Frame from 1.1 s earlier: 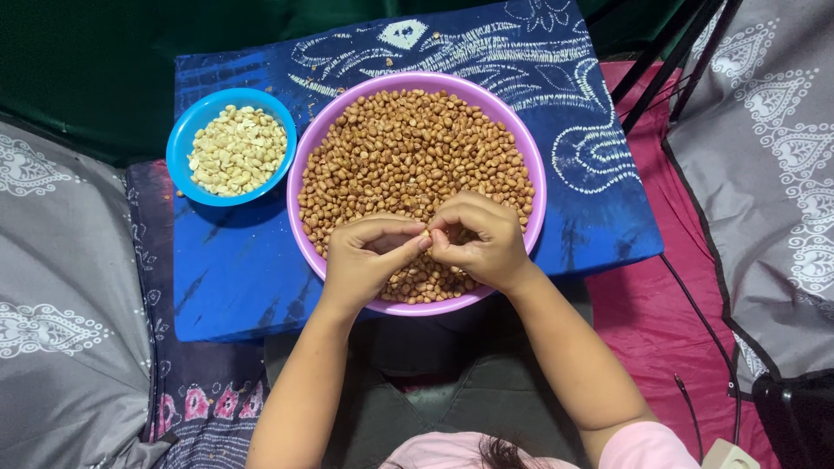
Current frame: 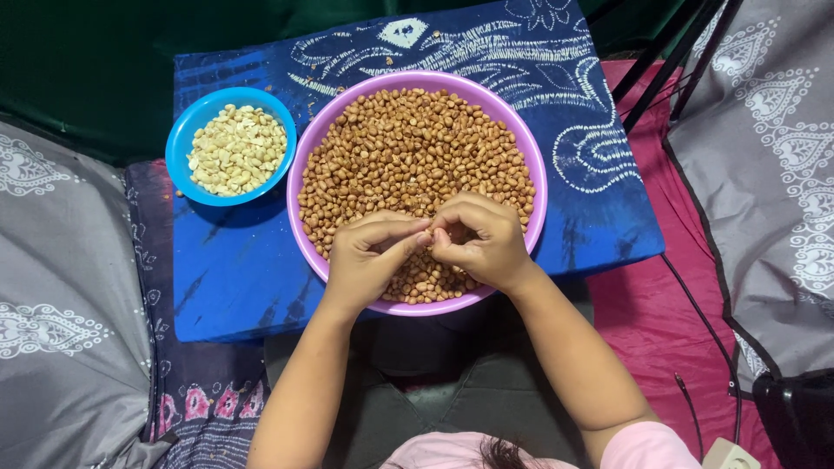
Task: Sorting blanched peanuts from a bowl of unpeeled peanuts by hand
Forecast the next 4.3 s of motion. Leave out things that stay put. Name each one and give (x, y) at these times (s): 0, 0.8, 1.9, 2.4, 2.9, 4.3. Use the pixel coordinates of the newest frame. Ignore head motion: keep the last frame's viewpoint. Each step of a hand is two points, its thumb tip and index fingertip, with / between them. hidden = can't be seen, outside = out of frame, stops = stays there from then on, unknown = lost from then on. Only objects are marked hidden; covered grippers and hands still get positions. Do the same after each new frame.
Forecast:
left hand: (430, 237)/(428, 223) (418, 230)/(419, 217) (422, 234)/(424, 221) (426, 234)/(428, 220) (416, 226)/(418, 210) (422, 228)/(417, 219)
right hand: (430, 225)/(433, 232) (427, 222)/(427, 220) (427, 225)/(428, 225) (431, 221)/(435, 226) (434, 215)/(427, 217) (433, 212)/(425, 212)

